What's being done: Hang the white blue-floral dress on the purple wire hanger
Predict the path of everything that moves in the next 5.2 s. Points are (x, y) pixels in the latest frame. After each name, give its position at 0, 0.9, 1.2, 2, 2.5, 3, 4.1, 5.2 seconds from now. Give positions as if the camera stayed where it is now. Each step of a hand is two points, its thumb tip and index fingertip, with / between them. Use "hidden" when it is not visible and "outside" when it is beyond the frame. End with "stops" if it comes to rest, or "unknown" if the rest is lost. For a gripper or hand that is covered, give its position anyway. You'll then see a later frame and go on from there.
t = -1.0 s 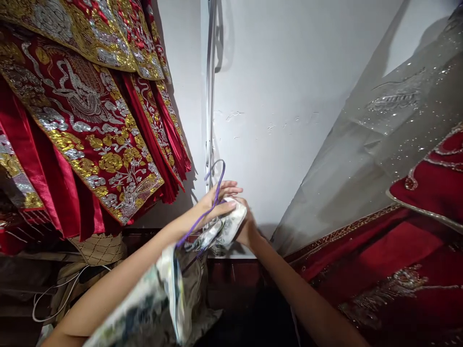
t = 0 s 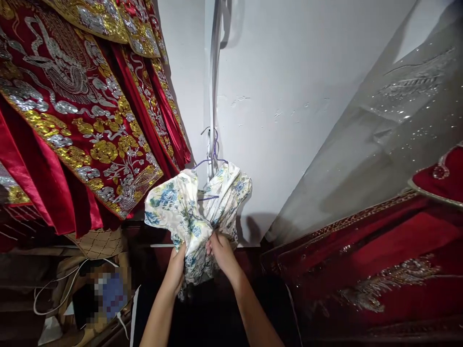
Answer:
white blue-floral dress: (199, 220) (226, 213) (224, 218) (213, 218) (228, 235) (223, 277) (209, 247) (234, 226)
left hand: (186, 239)/(188, 235) (220, 253)/(220, 258) (218, 235)/(220, 237) (156, 212)/(158, 212) (190, 231)/(190, 229) (223, 252)/(226, 255) (163, 219)/(156, 214) (173, 178)/(174, 182)
right hand: (213, 228)/(209, 244) (223, 209)/(222, 220) (224, 177)/(221, 188) (218, 241)/(220, 256) (231, 259)/(229, 276) (223, 225)/(203, 247) (247, 201)/(249, 205) unknown

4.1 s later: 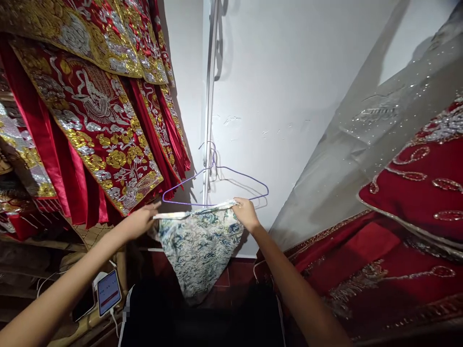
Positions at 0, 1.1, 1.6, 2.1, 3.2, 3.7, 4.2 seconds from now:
white blue-floral dress: (197, 246) (219, 228) (205, 229) (187, 265) (202, 228) (204, 215) (203, 220)
purple wire hanger: (215, 185) (215, 185) (215, 185) (181, 211) (200, 181) stops
left hand: (158, 218)/(153, 213) (170, 183)/(171, 187) (161, 190)/(161, 187) (185, 226)/(192, 225) (203, 228)/(205, 225) (211, 247)/(217, 250) (206, 216)/(206, 200)

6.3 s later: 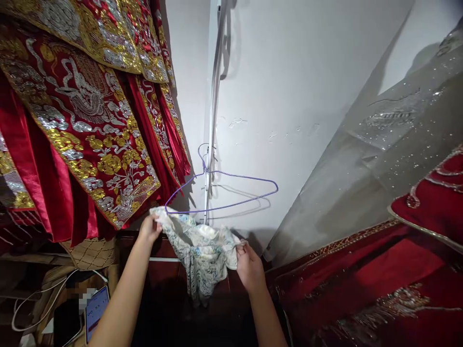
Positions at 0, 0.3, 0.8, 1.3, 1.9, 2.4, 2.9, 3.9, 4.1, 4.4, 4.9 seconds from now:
white blue-floral dress: (201, 253) (194, 277) (213, 292) (205, 253) (199, 238) (213, 233) (212, 248) (165, 279) (210, 244) (204, 238) (196, 241)
purple wire hanger: (213, 190) (213, 190) (213, 190) (213, 190) (213, 190) (213, 190) (213, 190) (188, 230) (227, 195) (208, 190) (217, 187)
left hand: (161, 215)/(160, 215) (186, 258)/(184, 255) (199, 245)/(207, 248) (173, 247)/(160, 258) (172, 194)/(178, 191) (159, 185)/(162, 186) unknown
right hand: (244, 243)/(238, 241) (212, 249)/(206, 265) (205, 274)/(204, 272) (225, 207)/(220, 208) (236, 215)/(232, 204) (260, 199)/(258, 197) (279, 200)/(258, 201) (239, 234)/(240, 215) (266, 219)/(272, 206) (253, 211)/(259, 193) (202, 259)/(205, 270)

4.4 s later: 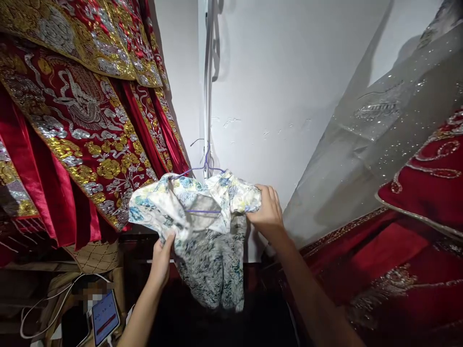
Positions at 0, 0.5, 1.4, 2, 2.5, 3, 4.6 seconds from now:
white blue-floral dress: (205, 236) (198, 240) (210, 232) (214, 222) (217, 233) (211, 238) (205, 265)
purple wire hanger: (205, 188) (213, 184) stops
left hand: (174, 234)/(176, 230) (176, 252)/(177, 250) (213, 260)/(209, 262) (175, 186)/(178, 185) (165, 211)/(167, 208) (162, 228)/(166, 218) (200, 259)/(198, 265)
right hand: (251, 207)/(255, 189) (204, 256)/(208, 268) (216, 191)/(213, 201) (216, 218)/(213, 228) (232, 248)/(232, 263) (208, 263)/(208, 278) (217, 211)/(218, 198)

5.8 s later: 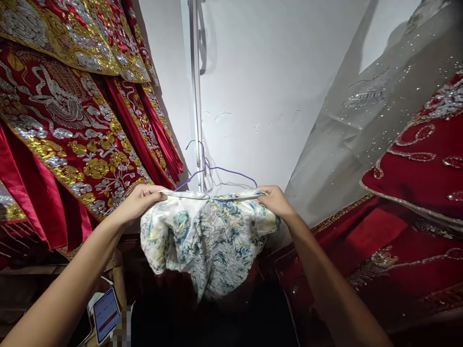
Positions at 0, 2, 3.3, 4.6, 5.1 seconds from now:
white blue-floral dress: (210, 236) (225, 231) (199, 239) (205, 218) (205, 220)
purple wire hanger: (210, 183) (216, 177) (177, 183) (200, 183) (200, 183)
left hand: (168, 199)/(174, 196) (175, 186)/(172, 169) (178, 164)/(174, 174) (201, 257)/(208, 251) (211, 244)/(201, 242)
right hand: (258, 200)/(253, 191) (295, 217)/(275, 204) (230, 172)/(234, 180) (198, 256)/(202, 260) (216, 253)/(220, 261)

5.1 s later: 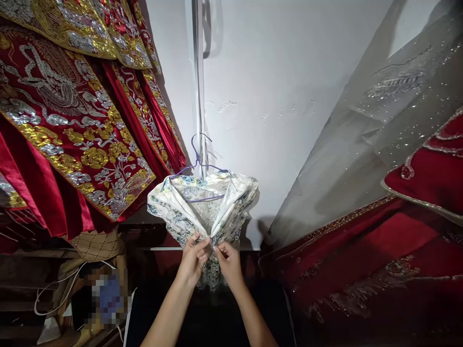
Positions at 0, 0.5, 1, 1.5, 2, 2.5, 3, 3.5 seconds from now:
white blue-floral dress: (205, 214) (211, 216) (203, 223) (206, 218) (230, 225) (198, 259) (196, 274) (200, 252)
left hand: (209, 239)/(199, 236) (202, 179)/(186, 179) (205, 193)/(190, 185) (206, 213)/(197, 204) (185, 180)/(181, 178) (165, 231)/(167, 234) (191, 242)/(199, 234) (174, 242)/(162, 252)
right hand: (215, 247)/(218, 256) (215, 245)/(218, 254) (206, 186)/(204, 191) (223, 174)/(221, 180) (300, 217)/(301, 220) (227, 232)/(230, 226) (203, 237)/(197, 246) (218, 204)/(209, 193)

